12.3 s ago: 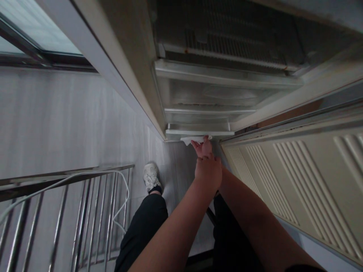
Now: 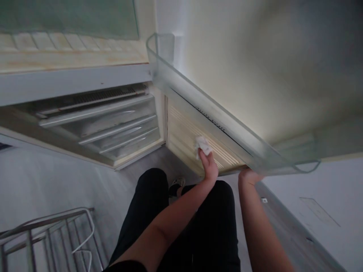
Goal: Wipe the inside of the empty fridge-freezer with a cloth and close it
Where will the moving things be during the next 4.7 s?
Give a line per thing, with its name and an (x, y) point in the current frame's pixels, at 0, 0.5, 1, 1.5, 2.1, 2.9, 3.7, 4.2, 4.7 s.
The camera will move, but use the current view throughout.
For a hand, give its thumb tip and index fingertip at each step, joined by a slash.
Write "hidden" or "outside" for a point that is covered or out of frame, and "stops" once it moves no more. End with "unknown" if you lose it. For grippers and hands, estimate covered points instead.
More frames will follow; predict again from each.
white cloth: (202, 146) (183, 189) (157, 210) (167, 199) (98, 203) (43, 239) (83, 219) (104, 208) (95, 211)
small freezer door with ribbed lining: hidden hidden (201, 168) (198, 182) (107, 234) (44, 184) (70, 175) stops
large white fridge door with clear shelves: (267, 72) (267, 72) (267, 72) (267, 72) (267, 72) (267, 72) (267, 72) outside outside
left hand: (210, 151)/(201, 144) (185, 187)/(184, 186) (155, 199)/(157, 200) (166, 193)/(167, 195) (105, 207)/(107, 200) (38, 247)/(50, 236) (82, 227)/(83, 222) (100, 208)/(100, 203) (83, 217)/(89, 202)

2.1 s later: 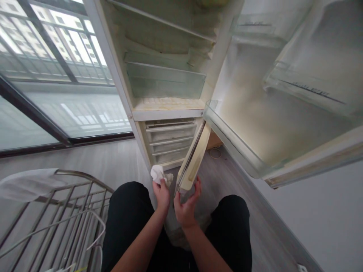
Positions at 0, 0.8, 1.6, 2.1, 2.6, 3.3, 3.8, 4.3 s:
white cloth: (160, 175) (132, 186) (147, 185) (153, 187) (150, 185) (143, 191) (142, 191) (148, 191)
small freezer door with ribbed lining: (193, 162) (166, 147) (169, 148) stops
large white fridge door with clear shelves: (295, 87) (295, 87) (295, 87) (286, 84) (258, 71) (187, 2) outside (180, 26)
left hand: (163, 178)/(162, 177) (133, 187)/(132, 187) (146, 189)/(145, 187) (151, 185)/(151, 183) (146, 185)/(147, 179) (140, 191)/(140, 185) (139, 191)/(141, 185) (145, 189)/(147, 186)
right hand: (180, 194)/(197, 183) (135, 149)/(130, 130) (176, 165)/(178, 156) (279, 186)/(273, 169) (200, 185)/(228, 169) (115, 112)/(113, 89) (120, 105)/(108, 78) (173, 199)/(172, 197)

